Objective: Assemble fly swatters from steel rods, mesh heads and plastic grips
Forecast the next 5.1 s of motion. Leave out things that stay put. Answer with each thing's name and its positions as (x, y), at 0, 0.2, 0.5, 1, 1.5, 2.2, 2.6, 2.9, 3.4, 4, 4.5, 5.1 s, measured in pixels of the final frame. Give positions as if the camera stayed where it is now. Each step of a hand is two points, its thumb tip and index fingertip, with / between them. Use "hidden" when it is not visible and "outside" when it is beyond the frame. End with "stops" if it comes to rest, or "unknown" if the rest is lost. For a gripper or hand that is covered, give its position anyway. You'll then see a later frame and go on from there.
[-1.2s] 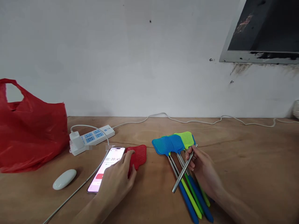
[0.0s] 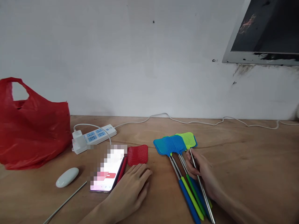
steel rod: (202, 187) (203, 184) (194, 181) (164, 179) (158, 177) stops
blue mesh swatter head: (164, 146) (164, 146) (164, 146) (164, 146) (164, 146) (167, 146) (171, 143) (175, 143) (173, 144) (173, 148) (156, 169) (153, 173)
steel rod: (176, 170) (176, 170) (176, 170) (176, 170) (176, 170) (178, 168) (185, 172) (194, 177) (195, 183) (199, 189) (195, 200) (195, 201)
blue plastic grip: (189, 202) (189, 202) (189, 202) (189, 202) (189, 202) (199, 209) (210, 207) (210, 208) (211, 211) (214, 214) (221, 220) (218, 219)
left hand: (147, 182)/(154, 181) (147, 182)/(153, 181) (146, 182)/(152, 181) (146, 181)/(152, 176) (146, 179)/(151, 178) (147, 181)/(153, 183) (147, 181)/(153, 183) (148, 182)/(154, 183) (147, 183)/(153, 183) (147, 182)/(152, 183) (145, 161)/(147, 169) (149, 166)/(150, 176)
right hand: (188, 148)/(189, 161) (188, 149)/(186, 155) (184, 149)/(180, 149) (174, 163)/(177, 144) (175, 172)/(170, 164) (183, 175)/(173, 157) (179, 160)/(177, 162) (180, 156)/(182, 168) (182, 158)/(189, 171) (181, 161)/(192, 175) (173, 181)/(180, 195) (171, 185)/(179, 202)

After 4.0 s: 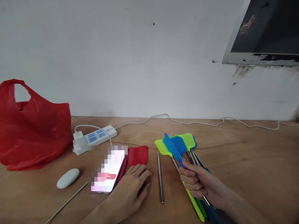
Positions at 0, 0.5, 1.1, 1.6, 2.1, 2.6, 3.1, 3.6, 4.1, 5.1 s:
blue mesh swatter head: (173, 149) (157, 169) (153, 174) (154, 169) (149, 165) (148, 160) (141, 159) (141, 157) stops
steel rod: (199, 189) (195, 201) (195, 201) (198, 201) (191, 176) (185, 176) (188, 177) (195, 174) (185, 169) (171, 169)
blue plastic grip: (214, 215) (220, 221) (218, 220) (222, 221) (206, 209) (199, 208) (192, 209) (189, 205) (167, 192) (149, 181)
left hand: (148, 182)/(152, 183) (145, 162)/(147, 169) (150, 166)/(150, 177) (146, 162)/(144, 172) (148, 157)/(145, 162) (143, 157)/(141, 153) (136, 156)/(138, 149) (144, 171)/(143, 156) (143, 167)/(146, 157) (152, 187)/(148, 189)
right hand: (182, 162)/(193, 176) (174, 182)/(180, 196) (172, 185)/(179, 203) (175, 184)/(181, 197) (180, 162)/(174, 160) (177, 165)/(168, 164) (179, 157)/(173, 165) (190, 150)/(185, 164) (186, 150)/(183, 165) (176, 164)/(171, 166)

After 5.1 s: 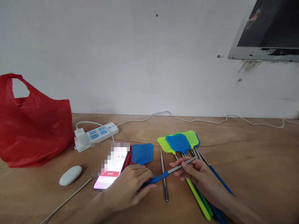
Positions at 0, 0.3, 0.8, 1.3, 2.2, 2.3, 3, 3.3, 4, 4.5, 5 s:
steel rod: (178, 167) (178, 167) (178, 168) (176, 169) (178, 167) (178, 166) (186, 166) (185, 169) (183, 174) (173, 168) (166, 172)
blue plastic grip: (155, 180) (155, 178) (157, 180) (156, 179) (158, 183) (157, 183) (136, 172) (132, 173) hidden hidden (131, 163)
left hand: (156, 186)/(152, 187) (153, 180)/(151, 185) (156, 184)/(153, 188) (156, 180)/(152, 191) (163, 178)/(151, 196) (161, 177)/(148, 194) (141, 160)/(142, 148) (134, 160)/(138, 151) (135, 164)/(142, 155) (154, 181)/(153, 184) (153, 180)/(145, 190)
right hand: (181, 162)/(176, 164) (182, 161)/(178, 164) (183, 162)/(179, 163) (181, 163)/(177, 165) (185, 159)/(182, 162) (190, 155)/(187, 159) (193, 149)/(191, 156) (191, 151)/(189, 157) (188, 153)/(186, 160) (188, 155)/(183, 161) (185, 159)/(185, 175)

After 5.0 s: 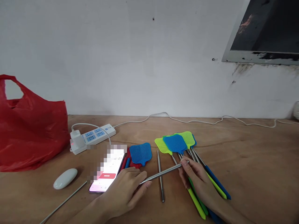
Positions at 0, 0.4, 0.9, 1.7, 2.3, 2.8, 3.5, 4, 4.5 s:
steel rod: (163, 172) (160, 174) (144, 166) (156, 175) (158, 176) stops
lime mesh swatter head: (164, 146) (164, 146) (164, 146) (164, 146) (164, 146) (157, 138) (162, 142) (159, 156) (152, 170)
steel rod: (176, 162) (176, 162) (176, 162) (176, 162) (178, 167) (176, 162) (184, 170) (193, 185) (196, 199)
lime plastic grip: (196, 202) (196, 202) (196, 202) (196, 202) (198, 203) (204, 202) (212, 202) (225, 211) (227, 216)
left hand: (149, 181)/(141, 191) (149, 183)/(141, 194) (141, 169)/(135, 184) (145, 191)/(151, 195) (143, 194)/(152, 194) (144, 194)/(150, 196) (143, 178)/(148, 180) (140, 163)/(142, 150) (143, 164)/(143, 168)
right hand: (180, 159)/(181, 175) (179, 158)/(178, 170) (179, 160)/(177, 172) (177, 163)/(179, 171) (182, 171)/(177, 165) (177, 166)/(176, 162) (178, 159)/(175, 160) (175, 167)/(177, 184) (175, 181)/(183, 204)

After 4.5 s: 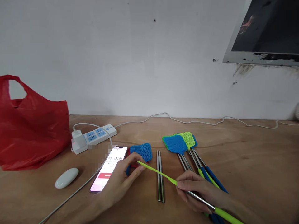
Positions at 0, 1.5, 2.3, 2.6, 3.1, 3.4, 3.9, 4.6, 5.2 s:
lime mesh swatter head: (153, 170) (158, 155) (138, 152) (139, 153) (143, 155) stops
steel rod: (198, 198) (194, 175) (194, 175) (194, 175) (194, 175) (198, 174) (178, 159) (176, 162) (192, 161)
lime plastic grip: (229, 217) (221, 208) (220, 209) (221, 208) (221, 208) (219, 207) (155, 166) (153, 171) (143, 160)
left hand: (144, 164)/(144, 168) (146, 160)/(147, 148) (135, 156)/(133, 156) (141, 165)/(144, 161) (145, 174)/(149, 173) (144, 175)/(150, 171) (146, 171)/(148, 170) (148, 174)/(148, 178) (140, 168)/(143, 160)
right hand: (176, 182)/(184, 204) (180, 158)/(170, 160) (181, 158)/(172, 164) (180, 157)/(175, 167) (181, 158)/(176, 168) (185, 154)/(188, 169) (187, 152)/(180, 155) (186, 155)/(181, 160) (204, 145)/(203, 152)

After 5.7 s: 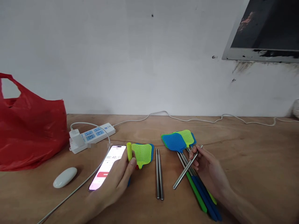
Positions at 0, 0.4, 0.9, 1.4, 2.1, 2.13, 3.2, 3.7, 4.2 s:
steel rod: (187, 167) (185, 172) (184, 176) (185, 177) (173, 165) (173, 165) (182, 177) (160, 171) (160, 171)
lime plastic grip: (129, 153) (135, 152) (135, 168) (134, 172) hidden hidden (129, 164) stops
left hand: (136, 158)/(136, 166) (135, 155)/(139, 144) (140, 159)/(138, 154) (137, 159)/(135, 155) (141, 164)/(141, 165) (141, 165)/(142, 167) (148, 183)/(144, 189) (148, 185)/(149, 188) (150, 188)/(158, 186)
right hand: (196, 145)/(194, 153) (192, 148)/(191, 156) (190, 148)/(189, 157) (189, 148)/(189, 158) (189, 148)/(182, 155) (189, 148)/(181, 154) (186, 149)/(181, 151) (175, 162)/(170, 156) (175, 175)/(161, 164)

